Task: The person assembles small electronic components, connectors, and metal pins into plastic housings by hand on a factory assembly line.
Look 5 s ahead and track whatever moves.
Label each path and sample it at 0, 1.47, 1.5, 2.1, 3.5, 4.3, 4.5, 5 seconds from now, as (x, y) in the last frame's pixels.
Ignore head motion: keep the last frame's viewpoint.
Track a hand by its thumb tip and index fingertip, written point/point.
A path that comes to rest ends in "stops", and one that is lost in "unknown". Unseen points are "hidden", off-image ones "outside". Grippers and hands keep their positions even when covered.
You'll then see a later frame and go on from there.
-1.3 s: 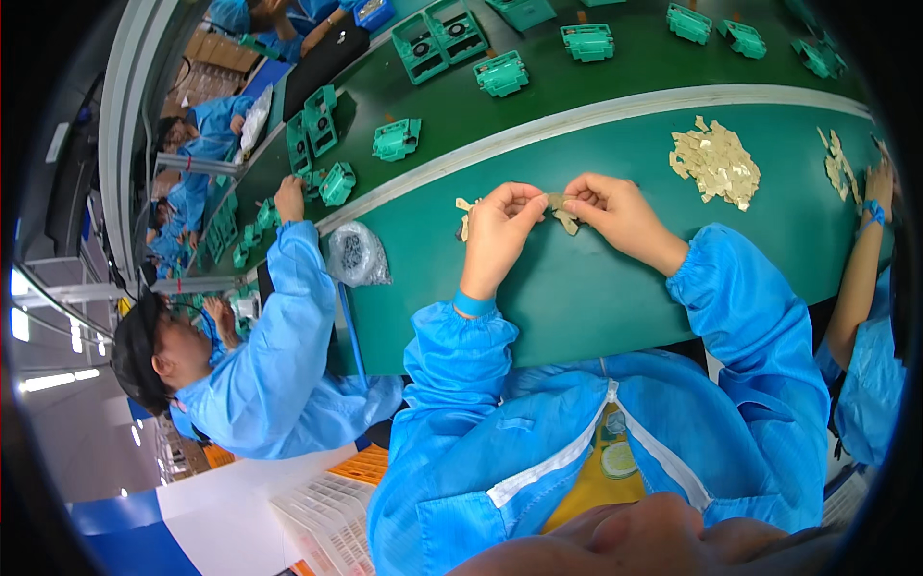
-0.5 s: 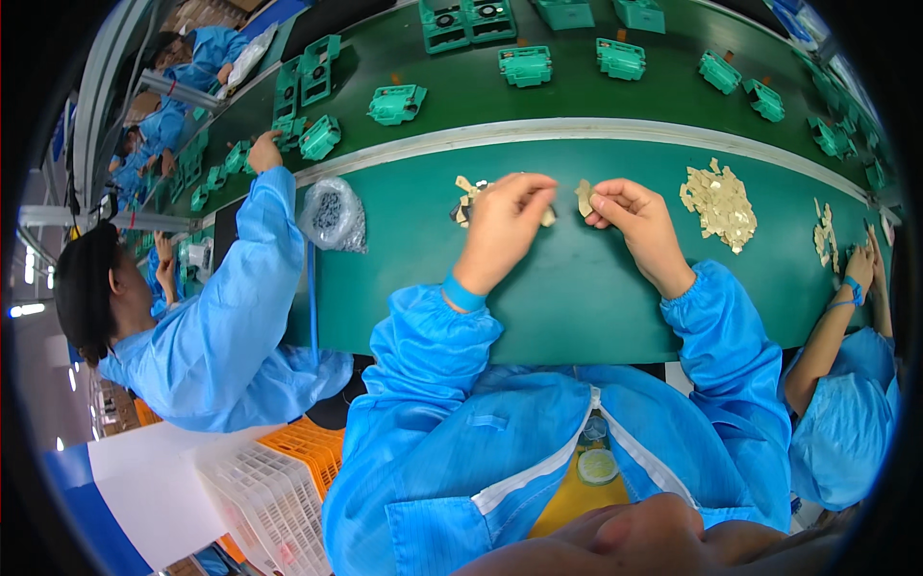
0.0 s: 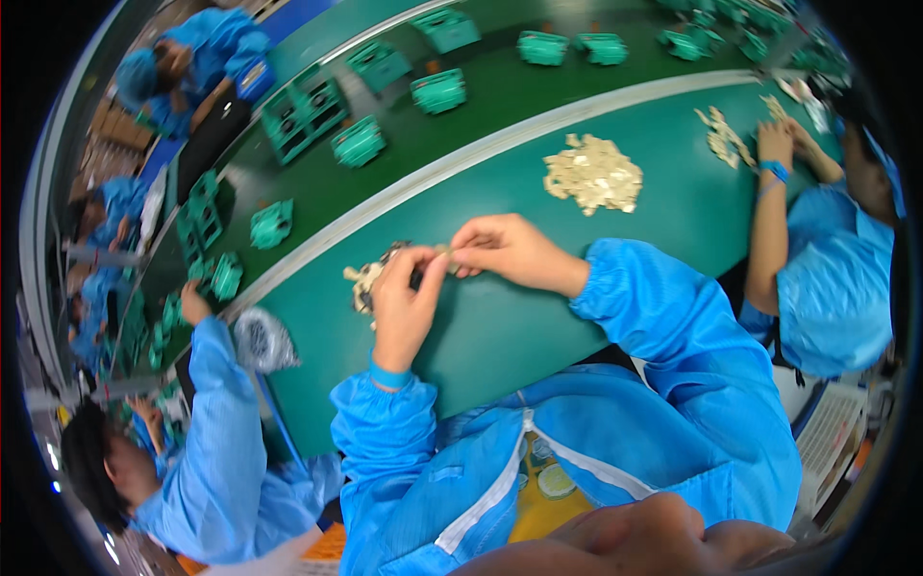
black adhesive flex circuit strip: (447, 258) (462, 243) (459, 238) (470, 250) (563, 107) (512, 171) (514, 174) (526, 174)
left hand: (439, 260)/(430, 255) (452, 250)/(447, 246) (454, 251)/(447, 245) (462, 261)/(461, 252) (557, 181)/(555, 177) (509, 180)/(502, 173) (511, 182)/(506, 176) (521, 184)/(517, 180)
right hand: (458, 255)/(451, 254) (472, 248)/(467, 247) (471, 246)/(467, 245) (481, 252)/(477, 248) (570, 116)/(566, 109) (526, 170)/(527, 156) (525, 178)/(528, 168) (536, 178)/(538, 173)

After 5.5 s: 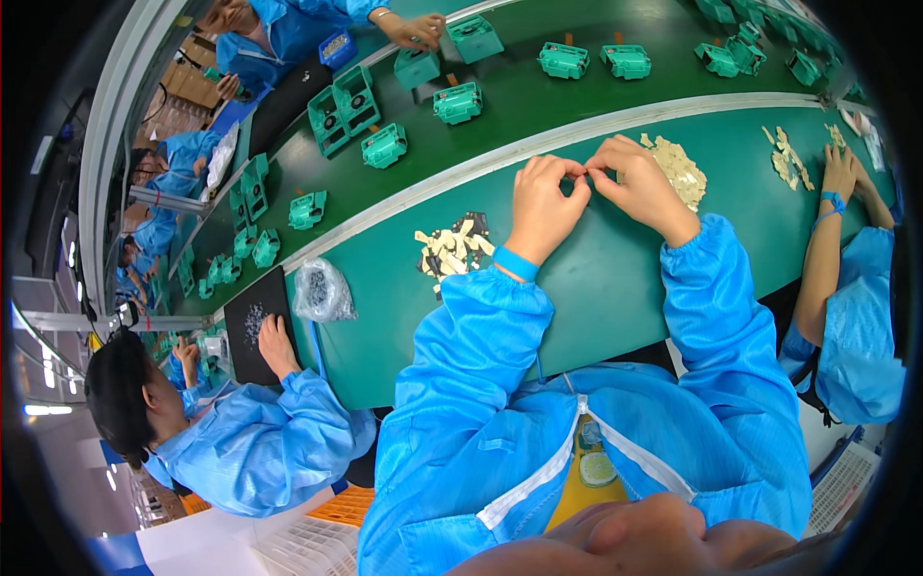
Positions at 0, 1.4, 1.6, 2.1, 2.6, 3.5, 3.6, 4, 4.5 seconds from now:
green plastic housing with orange ribbon cable: hidden (730, 52) (738, 50) (750, 47) (584, 170) (569, 193) (567, 209) (579, 234) (602, 253)
green plastic housing: hidden hidden hidden (697, 5) (697, 5) (676, 15) (628, 64) (566, 162) (565, 159)
black adhesive flex circuit strip: (586, 171) hidden hidden hidden hidden hidden hidden hidden (650, 252)
left hand: (581, 181)/(577, 176) (609, 200)/(614, 186) (610, 203)/(615, 187) (617, 204)/(620, 188) (585, 173)/(567, 150) (576, 184)/(572, 175) (570, 192)/(562, 181) (588, 264)/(549, 213) (595, 303)/(598, 253)
right hand: (597, 177)/(596, 172) (656, 127)/(657, 128) (703, 53)/(711, 26) (750, 51)/(780, 48) (622, 104)/(622, 65) (705, 26)/(719, 14) (662, 61)/(661, 32) (595, 159)/(590, 109) (650, 265)/(653, 246)

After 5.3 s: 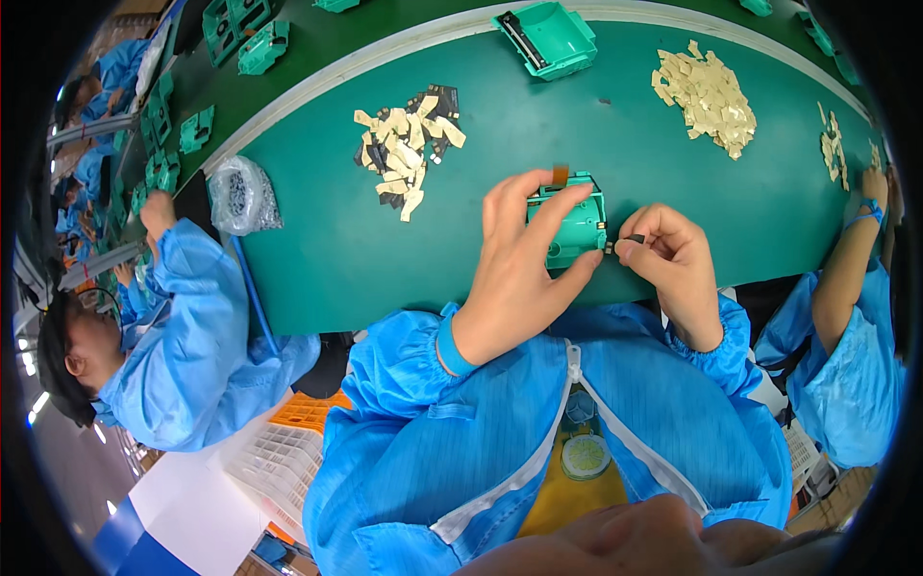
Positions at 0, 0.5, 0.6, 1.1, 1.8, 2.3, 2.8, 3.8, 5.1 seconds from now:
green plastic housing with orange ribbon cable: (573, 220) (570, 215) (573, 215) (572, 214) (576, 218) (580, 232) (577, 237) (570, 244) (566, 251)
black adhesive flex circuit strip: (629, 242) (628, 239) (628, 239) (622, 237) (611, 237) (601, 248) (590, 258) (581, 266) (565, 279)
left hand: (586, 260)/(591, 191) (579, 253)/(581, 188) (580, 253)/(581, 188) (581, 253)/(582, 190) (577, 250)/(575, 190) (571, 264)/(562, 195) (563, 266)/(554, 199) (556, 279)/(540, 206) (534, 286)/(535, 216)
right hand: (620, 246)/(636, 247) (615, 244)/(633, 245) (614, 244)/(631, 245) (609, 245)/(626, 245) (615, 240)/(628, 246) (612, 259)/(617, 254) (608, 259)/(627, 226) (590, 274)/(599, 273) (579, 288)/(587, 289)

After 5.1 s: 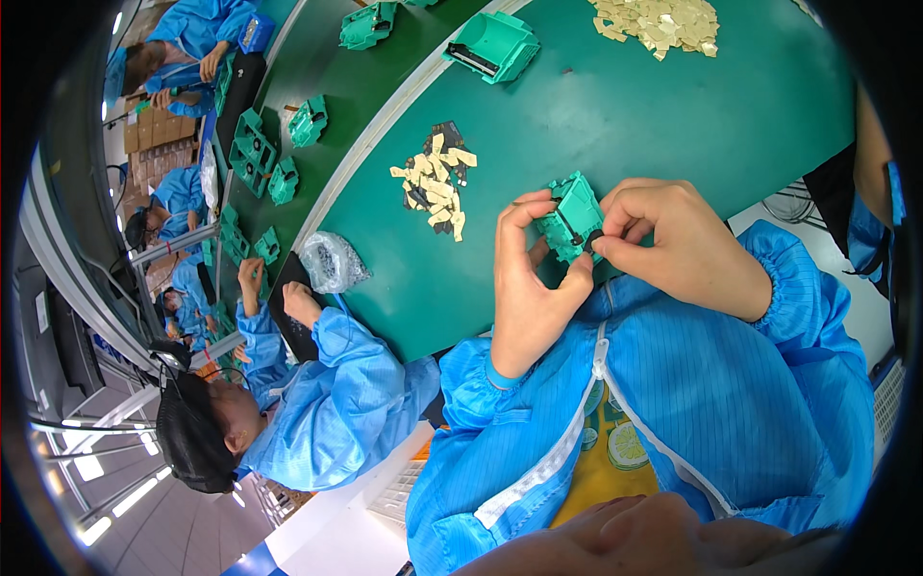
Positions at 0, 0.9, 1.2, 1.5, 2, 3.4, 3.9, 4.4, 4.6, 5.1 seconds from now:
green plastic housing with orange ribbon cable: (570, 217) (586, 208) (595, 187) (616, 85) outside outside stops
black adhesive flex circuit strip: (593, 242) (602, 226) (605, 194) hidden hidden hidden hidden hidden hidden hidden
black adhesive flex circuit strip: hidden hidden hidden hidden hidden (669, 33) (682, 10) (685, 13) (679, 17) (683, 35)
left hand: (578, 258)/(550, 197) (594, 255)/(554, 186) (604, 241)/(549, 169) (595, 230)/(532, 169) (519, 212)/(503, 196) (665, 43)/(656, 35) (640, 14)/(631, 12) (677, 22)/(668, 13) (674, 24)/(664, 19) (675, 38)/(672, 33)
right hand: (607, 246)/(619, 244) (597, 201)/(609, 191) (607, 163)/(600, 158) (613, 78)/(604, 48) outside (680, 43)/(673, 42) (698, 20)/(690, 19) (698, 18)/(693, 5) (698, 25)/(698, 14) (691, 37)/(693, 33)

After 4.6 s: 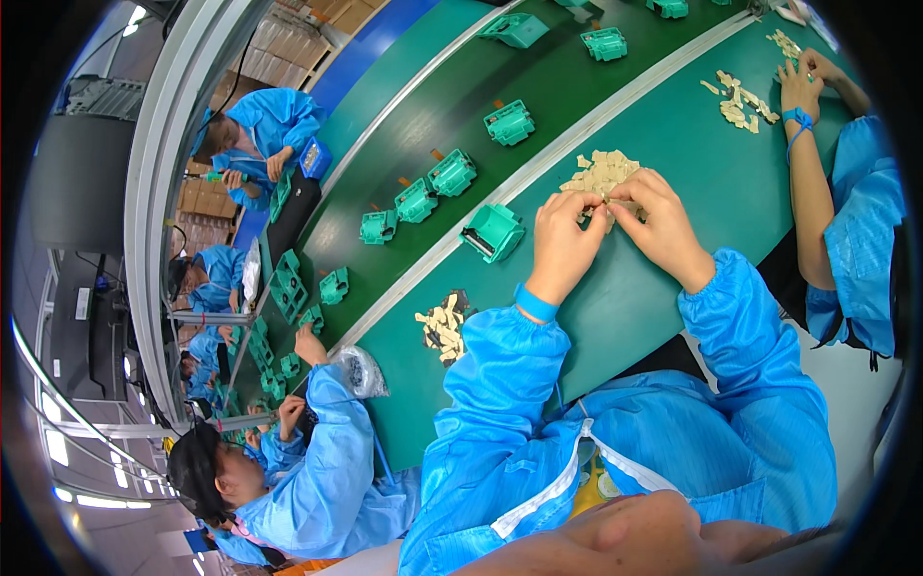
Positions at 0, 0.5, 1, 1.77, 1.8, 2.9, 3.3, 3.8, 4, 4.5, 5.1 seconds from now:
green plastic housing: (493, 233) (493, 233) (493, 233) (502, 216) (503, 218) (558, 289) (548, 311) (540, 315) (540, 314) (534, 318) (548, 313)
black adhesive flex circuit strip: (606, 203) (611, 215) (632, 183) (629, 187) (630, 188) (625, 180) (566, 272) (570, 315) (571, 313) (573, 297) (584, 297)
left hand: (602, 210)/(597, 207) (605, 220)/(603, 216) (596, 216)/(591, 211) (540, 231)/(528, 219) (533, 233)/(520, 222) (538, 327)/(529, 279) (556, 332)/(538, 299) (559, 332)/(552, 328) (563, 331)/(558, 326) (566, 329)/(550, 301) (563, 332)/(513, 289)
right hand: (618, 206)/(619, 196) (618, 216)/(620, 211) (629, 184)/(629, 184) (628, 193)/(635, 206) (630, 189)/(637, 202) (630, 186)/(629, 190) (582, 290)/(577, 273) (583, 333)/(580, 311) (574, 321)/(578, 294) (577, 299)/(581, 298) (582, 306)/(590, 305)

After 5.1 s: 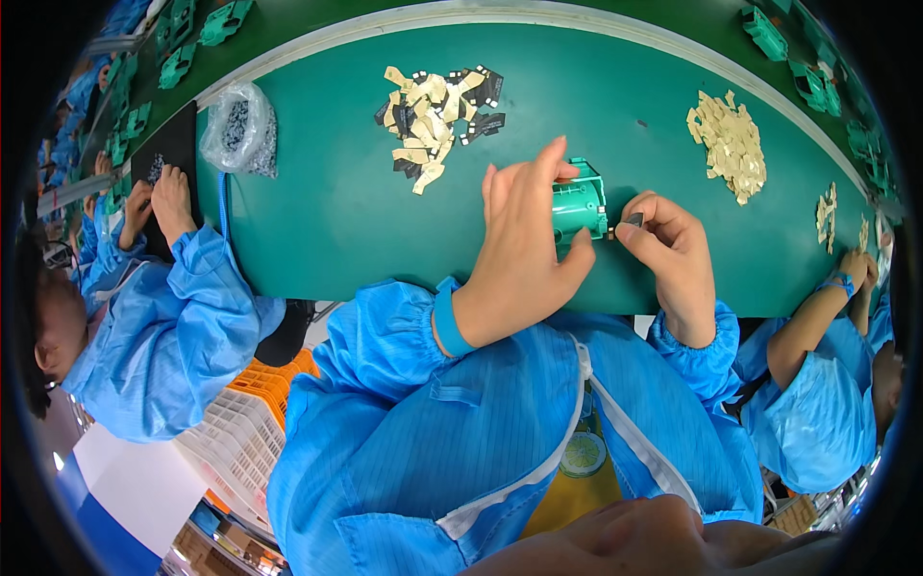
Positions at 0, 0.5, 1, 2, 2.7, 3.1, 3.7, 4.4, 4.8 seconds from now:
green plastic housing: (575, 204) (576, 203) (575, 200) (574, 203) (565, 207) (560, 222) (545, 235) (541, 245) (538, 244)
black adhesive flex circuit strip: (629, 222) (625, 221) (622, 217) (620, 217) (608, 209) (608, 233) (579, 263) (556, 275) (553, 274)
left hand: (575, 237)/(564, 145) (582, 237)/(571, 151) (581, 232)/(570, 153) (581, 230)/(570, 155) (576, 235)/(560, 152) (575, 259)/(550, 167) (548, 283)/(532, 195) (530, 283)/(534, 216) (525, 278)/(531, 215)
right hand: (619, 228)/(628, 234) (613, 228)/(624, 234) (610, 226)/(620, 230) (608, 224)/(619, 230) (611, 220)/(624, 211) (609, 243)/(603, 233) (583, 272)/(589, 275) (567, 284)/(572, 283) (563, 285)/(574, 287)

